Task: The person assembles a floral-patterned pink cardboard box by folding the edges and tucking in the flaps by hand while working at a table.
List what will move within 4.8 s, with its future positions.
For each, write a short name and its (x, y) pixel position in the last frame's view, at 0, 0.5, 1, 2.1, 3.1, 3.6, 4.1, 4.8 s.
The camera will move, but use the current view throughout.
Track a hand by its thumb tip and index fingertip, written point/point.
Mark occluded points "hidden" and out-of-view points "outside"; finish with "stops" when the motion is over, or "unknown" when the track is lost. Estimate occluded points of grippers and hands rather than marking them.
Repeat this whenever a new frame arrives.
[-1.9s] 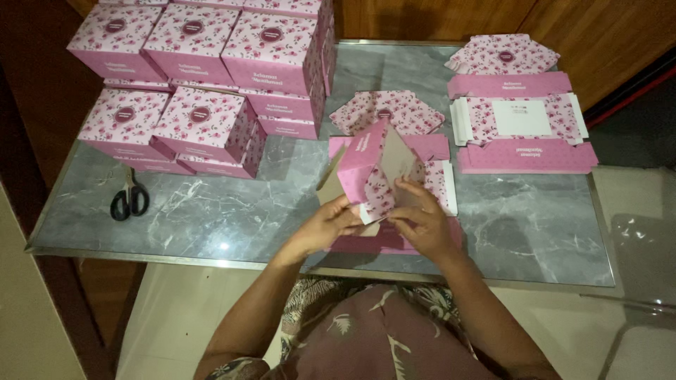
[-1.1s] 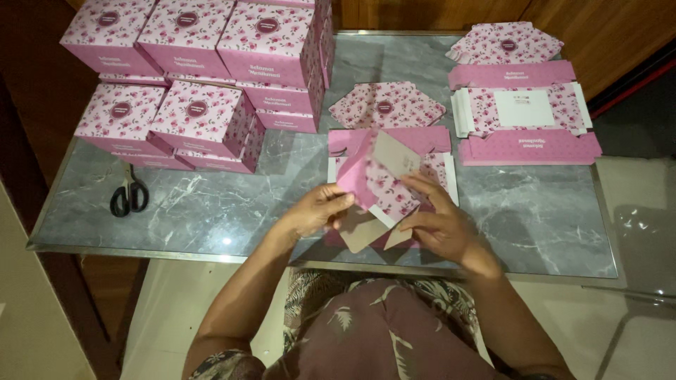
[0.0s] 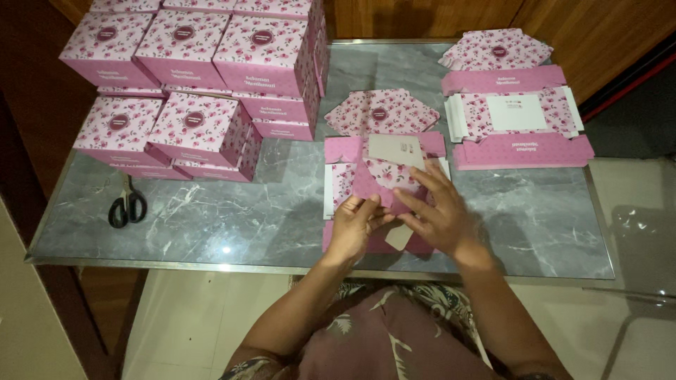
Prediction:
pink floral cardboard box: (392, 185) (391, 184) (389, 184) (391, 178) (398, 206) (381, 217) (372, 217) (389, 175)
left hand: (374, 197)/(379, 200) (376, 190)/(378, 194) (380, 193)/(384, 194) (388, 194)/(390, 192) (374, 210)/(371, 179) (379, 195)/(388, 177) (377, 204)/(388, 191) (380, 180)/(394, 166)
right hand: (399, 217)/(396, 193) (406, 218)/(411, 198) (413, 216)/(414, 200) (403, 211)/(414, 195) (438, 211)/(439, 181) (410, 212)/(406, 201) (406, 217)/(412, 199) (396, 196)/(409, 146)

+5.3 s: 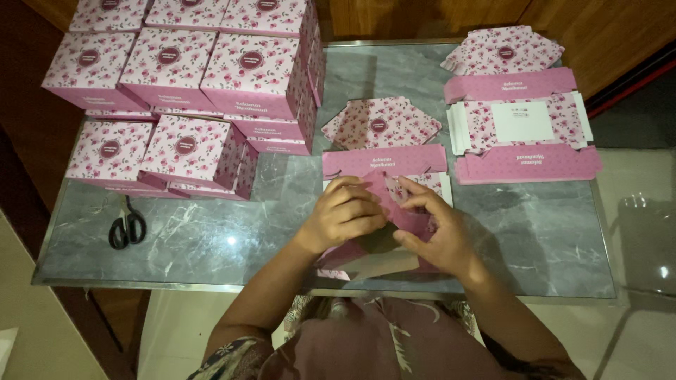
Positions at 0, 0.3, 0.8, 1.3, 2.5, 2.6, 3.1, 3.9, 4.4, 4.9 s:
pink floral cardboard box: (382, 220) (384, 210) (383, 199) (387, 188) (386, 185) (386, 183) (371, 180) (376, 183) (371, 180) (369, 172)
left hand: (377, 228)/(382, 219) (386, 211)/(397, 195) (316, 172)/(315, 150) (339, 186)/(310, 156) (357, 191)/(346, 167) (353, 189)/(346, 165) (320, 195)/(325, 164) (327, 197)/(333, 161) (330, 192)/(330, 158) (307, 165)/(316, 141)
right hand: (394, 238)/(404, 204) (403, 222)/(417, 185) (430, 194)/(421, 186) (477, 190)/(500, 169) (403, 198)/(426, 174) (406, 196)/(428, 170) (402, 215)/(428, 177) (386, 220)/(409, 193) (383, 209)/(411, 182) (403, 187)/(412, 177)

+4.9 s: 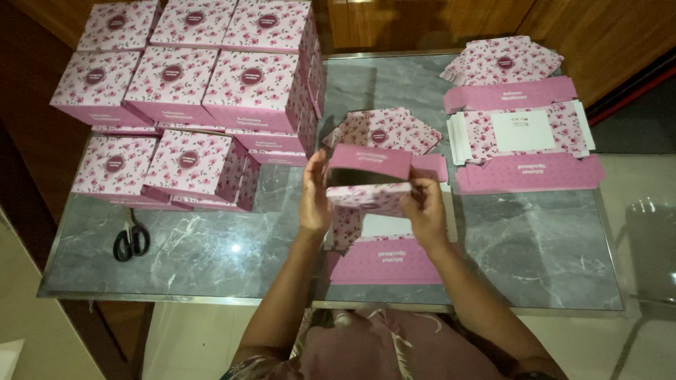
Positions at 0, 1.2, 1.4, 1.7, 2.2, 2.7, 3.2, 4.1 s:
pink floral cardboard box: (369, 184) (401, 189) (402, 188) (397, 185) (393, 191) (383, 191) (389, 192) (388, 195)
left hand: (308, 178)/(317, 154) (395, 218)/(391, 200) (377, 205)/(377, 186) (364, 197)/(364, 177) (359, 201)/(350, 166) (350, 202)/(338, 170) (360, 202)/(348, 173) (359, 207)/(348, 179)
right hand: (403, 198)/(412, 187) (442, 192)/(428, 178) (449, 193)/(434, 175) (445, 191)/(441, 164) (435, 188)/(439, 161) (423, 205)/(421, 185) (433, 202)/(433, 196) (430, 202)/(437, 175)

